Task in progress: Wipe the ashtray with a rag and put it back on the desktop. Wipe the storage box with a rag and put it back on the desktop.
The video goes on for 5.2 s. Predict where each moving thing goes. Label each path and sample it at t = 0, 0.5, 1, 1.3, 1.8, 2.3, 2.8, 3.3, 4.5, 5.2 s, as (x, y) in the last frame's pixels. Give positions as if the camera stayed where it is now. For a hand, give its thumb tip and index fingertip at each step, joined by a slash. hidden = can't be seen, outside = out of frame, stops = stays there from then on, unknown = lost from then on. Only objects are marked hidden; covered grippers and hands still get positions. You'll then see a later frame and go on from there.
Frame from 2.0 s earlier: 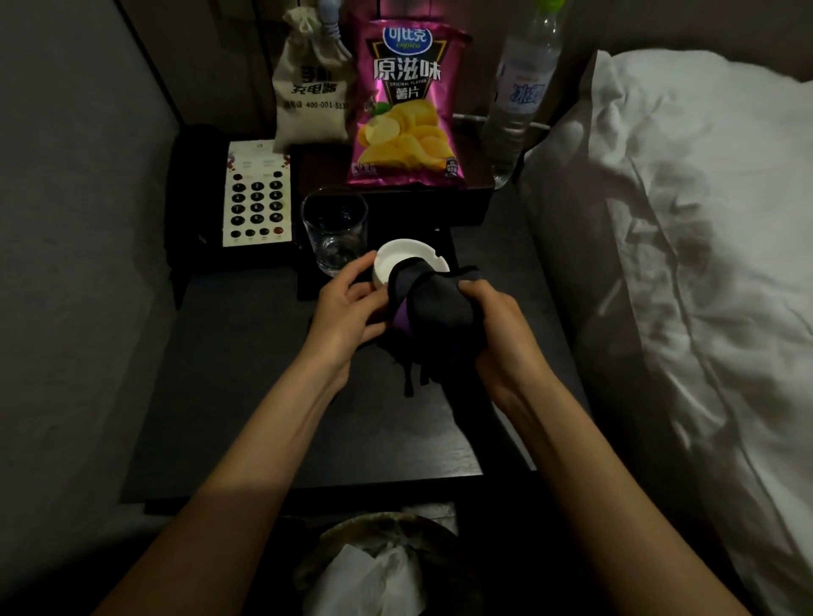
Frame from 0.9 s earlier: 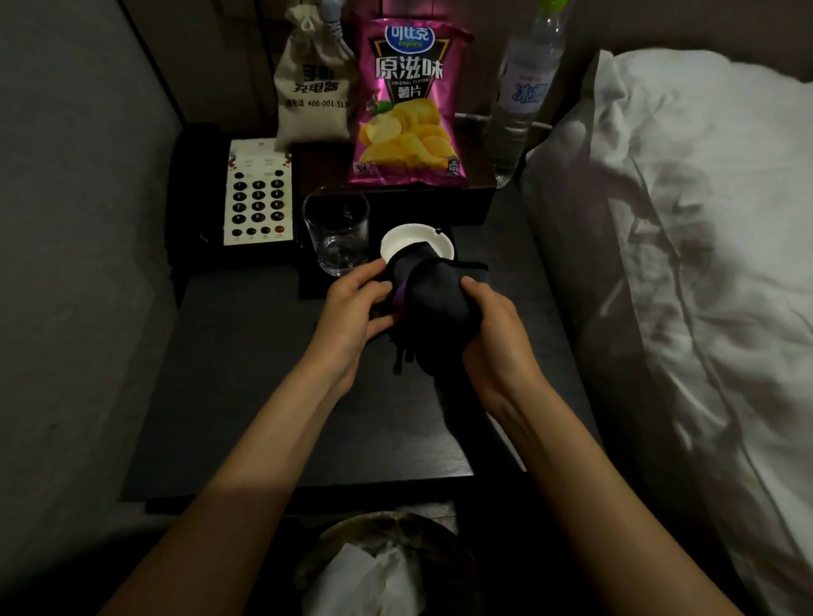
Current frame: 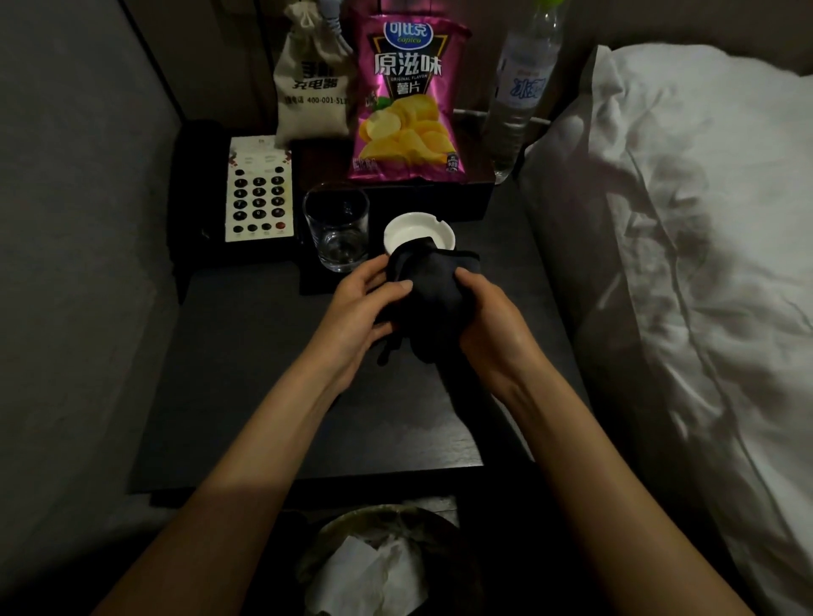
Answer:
dark gray and purple rag: (431, 291) (414, 323) (379, 385) (379, 385) (379, 385) (379, 385) (368, 380) (357, 374) (461, 288) (470, 277)
dark two-compartment storage box: hidden hidden hidden outside outside hidden (374, 378) (296, 256) (343, 275) (363, 295)
navy floral tea packet: hidden hidden hidden hidden hidden hidden hidden (355, 212) (394, 234) (430, 262)
brown CHALI tea packet: hidden hidden hidden hidden hidden hidden hidden (271, 210) (302, 225) (332, 236)
left hand: (408, 282)/(403, 253) (398, 326)/(391, 313) (379, 423)/(370, 376) (614, 548)/(623, 512) outside outside/(771, 483) (406, 395)/(360, 292) (279, 280)/(243, 232) (291, 299)/(271, 250) (293, 308)/(301, 250)
right hand: (454, 274)/(423, 275) (432, 300)/(427, 307) (455, 371)/(450, 347) (669, 474)/(656, 440) outside outside (346, 388)/(331, 292) (348, 400)/(362, 328) (457, 258)/(436, 241) (479, 242)/(410, 252)

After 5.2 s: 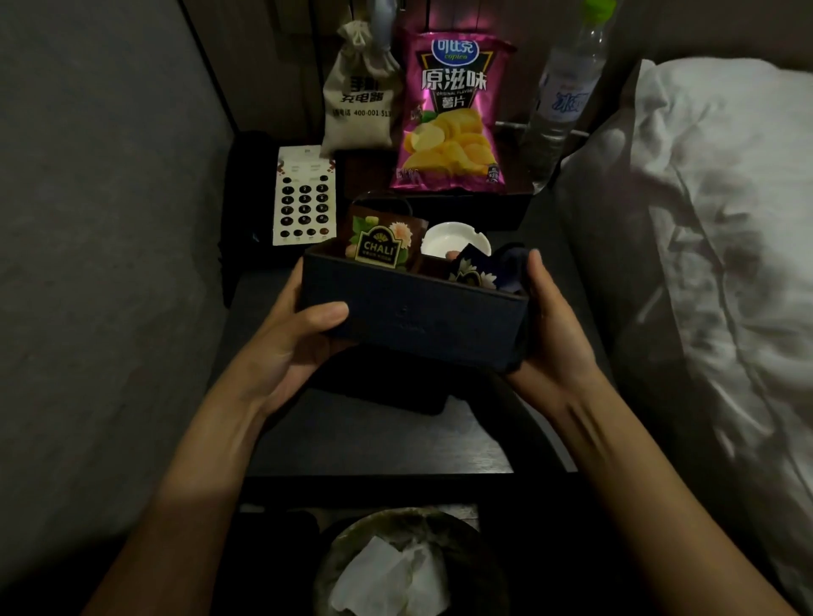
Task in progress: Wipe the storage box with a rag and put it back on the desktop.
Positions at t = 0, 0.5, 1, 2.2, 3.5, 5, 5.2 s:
dark gray and purple rag: (514, 286) (484, 310) (461, 288) (514, 288) (469, 321) (505, 398) (509, 394)
dark two-compartment storage box: (414, 300) (404, 294) (408, 315) (423, 356) (417, 373) (418, 391) (421, 382)
navy floral tea packet: (475, 271) (436, 301) (413, 343) (399, 367) (384, 338) (456, 353) (460, 342)
brown CHALI tea packet: (382, 243) (399, 236) (411, 260) (458, 324) hidden (373, 400) (374, 387)
left hand: (345, 311)/(350, 256) (343, 277)/(341, 239) (371, 293)/(365, 248) (405, 302)/(409, 292) (359, 306)/(393, 293) (392, 364)/(438, 340) (396, 349)/(430, 328)
right hand: (524, 252)/(455, 260) (468, 307)/(441, 272) (447, 307)/(431, 298) (487, 272)/(467, 267) (442, 325)/(418, 342) (461, 300)/(435, 306) (473, 289)/(447, 294)

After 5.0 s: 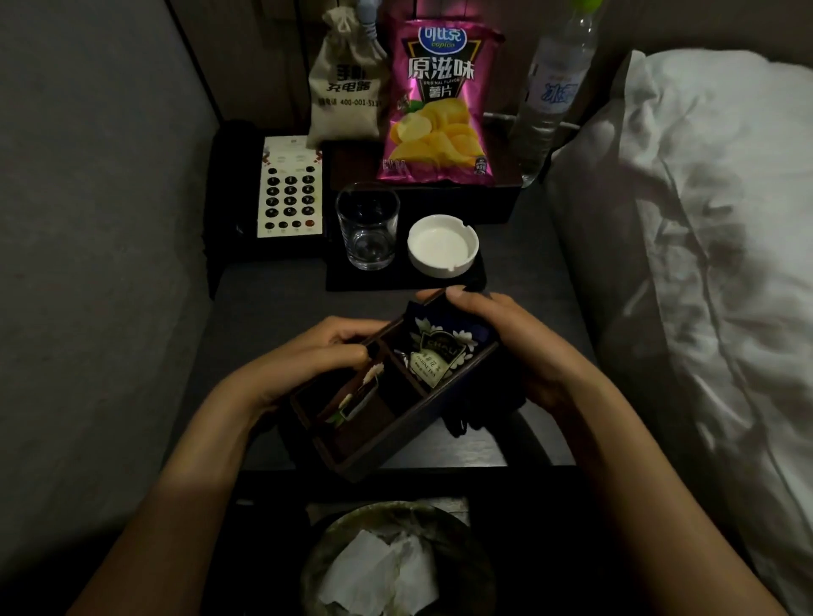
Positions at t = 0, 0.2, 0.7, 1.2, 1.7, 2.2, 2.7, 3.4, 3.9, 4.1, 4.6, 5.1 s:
dark gray and purple rag: (489, 391) (493, 388) (521, 335) (472, 362) (427, 368) (496, 326) stops
dark two-compartment storage box: (394, 385) (396, 375) (435, 293) (484, 289) (451, 282) (371, 293) (383, 312) (379, 332) stops
navy floral tea packet: (440, 347) (443, 336) (472, 269) (529, 256) (494, 253) (418, 266) (428, 298) (429, 290) (420, 293) (411, 285) (452, 275) (426, 303)
brown CHALI tea packet: (354, 394) (356, 381) (386, 270) (419, 261) (396, 251) (332, 266) (349, 290) (347, 293) (347, 295) (348, 295) (348, 297) (349, 309)
left hand: (373, 358)/(421, 333) (377, 342)/(413, 321) (392, 332)/(372, 252) (440, 347)/(409, 267) (411, 325)/(382, 244) (350, 331)/(325, 254) (356, 354)/(339, 277) (360, 309)/(330, 242) (430, 314)/(411, 249) (422, 307)/(408, 254) (340, 296)/(324, 279) (328, 300)/(325, 311)
right hand: (445, 293)/(420, 299) (458, 282)/(432, 287) (538, 243)/(489, 250) (520, 283)/(467, 270) (464, 296)/(413, 295) (524, 256)/(490, 265) (488, 269)/(499, 244) (451, 293)/(435, 268) (430, 297)/(445, 230) (433, 292)/(443, 249) (463, 281)/(482, 260) (447, 283)/(462, 273)

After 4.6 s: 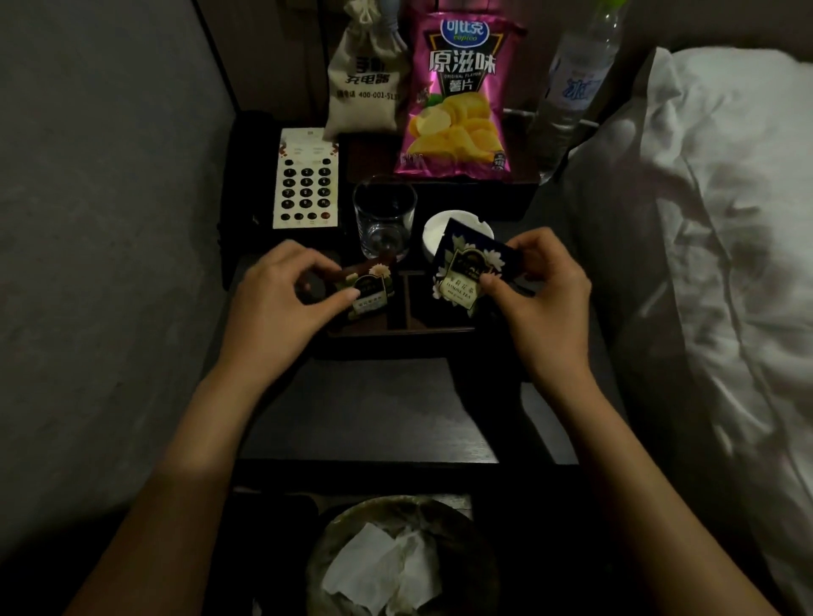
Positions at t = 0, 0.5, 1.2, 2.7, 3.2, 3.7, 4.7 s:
dark gray and purple rag: (515, 321) (515, 321) (515, 321) (515, 321) (515, 321) (484, 332) (498, 356)
dark two-compartment storage box: (406, 315) (406, 315) (404, 316) (321, 295) stops
navy floral tea packet: (469, 271) (442, 298) (444, 299) (367, 282) stops
brown CHALI tea packet: (365, 290) (365, 302) (362, 302) (283, 279) stops
left hand: (356, 288)/(341, 271) (343, 292)/(341, 303) (366, 360)/(344, 264) (279, 335)/(262, 261) (255, 321)/(243, 244) (397, 322)/(423, 305) (457, 340)/(463, 329)
right hand: (480, 277)/(500, 256) (464, 278)/(479, 269) (472, 273)/(488, 281) (422, 281)/(420, 265) (438, 277)/(439, 262) (499, 327)/(502, 309) (528, 324)/(536, 278)

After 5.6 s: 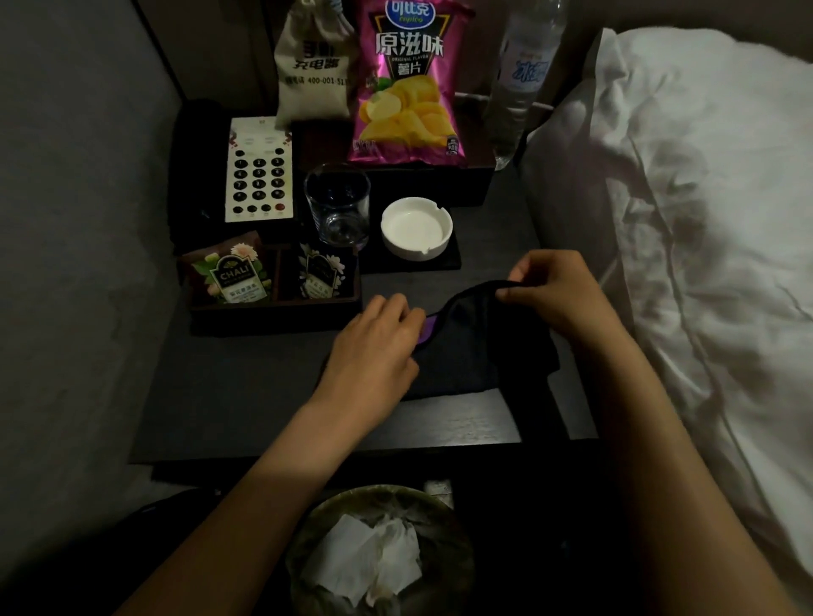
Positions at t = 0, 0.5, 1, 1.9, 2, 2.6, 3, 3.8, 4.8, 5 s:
dark gray and purple rag: (467, 340) (463, 350) (437, 366) (435, 369) (439, 356) (452, 313) (461, 322) (412, 325) (455, 306) (475, 307)
left hand: (406, 353)/(415, 329) (396, 325)/(407, 317) (373, 380)/(374, 370) (383, 357)/(362, 357) (389, 361)/(372, 360) (370, 286)/(373, 309) (408, 305)/(409, 317) (410, 291)/(429, 293) (449, 340)/(448, 327) (458, 347)/(458, 337)
right hand: (499, 295)/(512, 290) (524, 312)/(519, 314) (503, 320)/(501, 317) (496, 316)/(502, 309) (503, 299)/(506, 291) (532, 235)/(541, 261) (496, 245)/(517, 251) (411, 266)/(410, 295) (463, 331)/(454, 299) (494, 331)/(481, 314)

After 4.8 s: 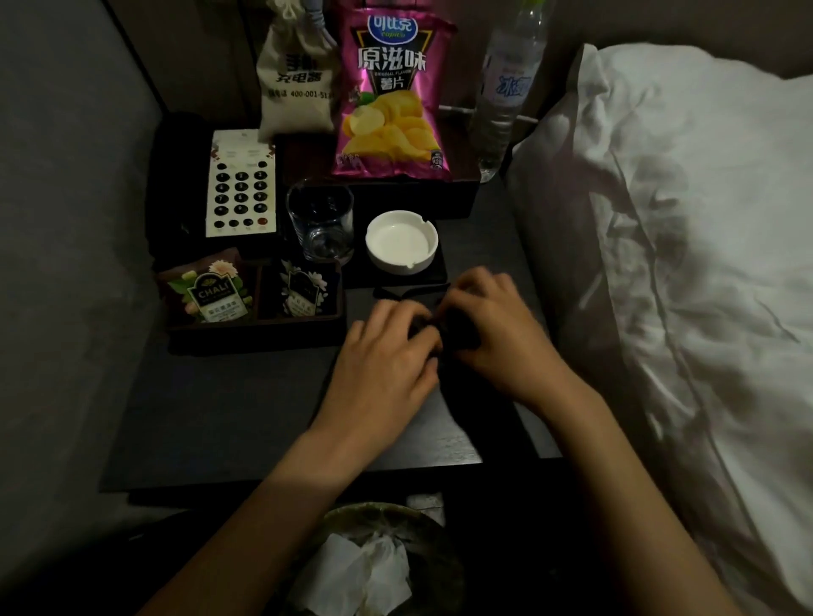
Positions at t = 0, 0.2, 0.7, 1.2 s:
dark gray and purple rag: (438, 324) (459, 324) (506, 289) (489, 271)
left hand: (433, 358)/(432, 345) (443, 365)/(444, 353) (483, 365)/(485, 310) (478, 352)/(466, 286)
right hand: (448, 348)/(440, 315) (480, 347)/(467, 329) (513, 310)/(513, 294) (478, 303)/(492, 265)

